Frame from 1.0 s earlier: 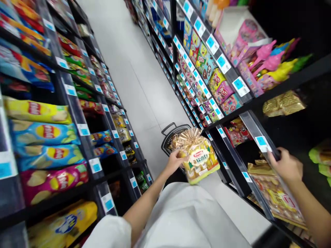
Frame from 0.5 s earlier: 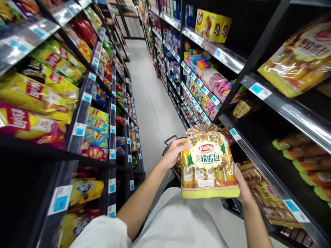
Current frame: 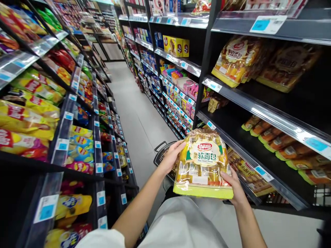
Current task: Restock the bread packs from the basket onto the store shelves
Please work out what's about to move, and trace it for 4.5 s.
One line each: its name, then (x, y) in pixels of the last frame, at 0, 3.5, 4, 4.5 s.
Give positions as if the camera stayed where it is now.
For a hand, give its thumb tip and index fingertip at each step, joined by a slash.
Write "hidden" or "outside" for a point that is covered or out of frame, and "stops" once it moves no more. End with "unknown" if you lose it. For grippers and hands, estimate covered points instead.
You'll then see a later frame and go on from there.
right hand: (220, 171)/(219, 161) (233, 143)/(233, 145) (234, 142)/(232, 143) (241, 173)/(236, 171)

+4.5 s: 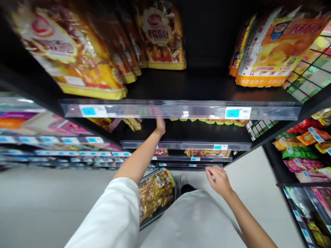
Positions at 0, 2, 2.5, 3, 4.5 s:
yellow-green soft bread pack: (162, 183) hidden (160, 182) (157, 183) (183, 171)

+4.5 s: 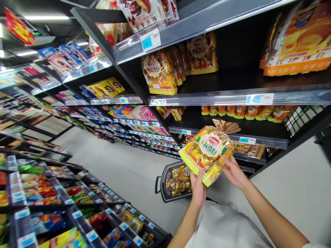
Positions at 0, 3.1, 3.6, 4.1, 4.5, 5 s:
yellow-green soft bread pack: (184, 173) (184, 173) (183, 170) (183, 166) (176, 154) (187, 146)
left hand: (201, 167)/(196, 160) (172, 172)/(174, 174) unknown

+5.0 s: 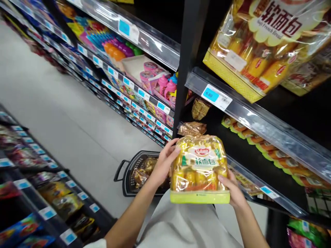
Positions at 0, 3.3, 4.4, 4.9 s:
left hand: (180, 149)/(179, 141) (239, 109)/(236, 106) unknown
right hand: (218, 175)/(214, 165) (230, 150)/(229, 151) unknown

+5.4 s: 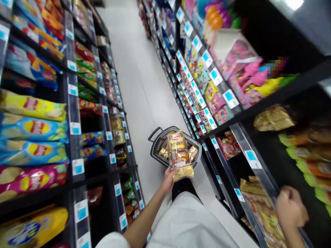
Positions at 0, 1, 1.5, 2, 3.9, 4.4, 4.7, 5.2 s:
narrow gold mini bread pack: (179, 154) outside outside outside (172, 222) (189, 168) (192, 160) (193, 161)
left hand: (179, 167)/(177, 164) outside unknown
right hand: (283, 188)/(276, 187) outside outside outside (192, 216)/(182, 214) (189, 181)/(187, 181) (190, 171)/(190, 170) (190, 172)/(192, 170)

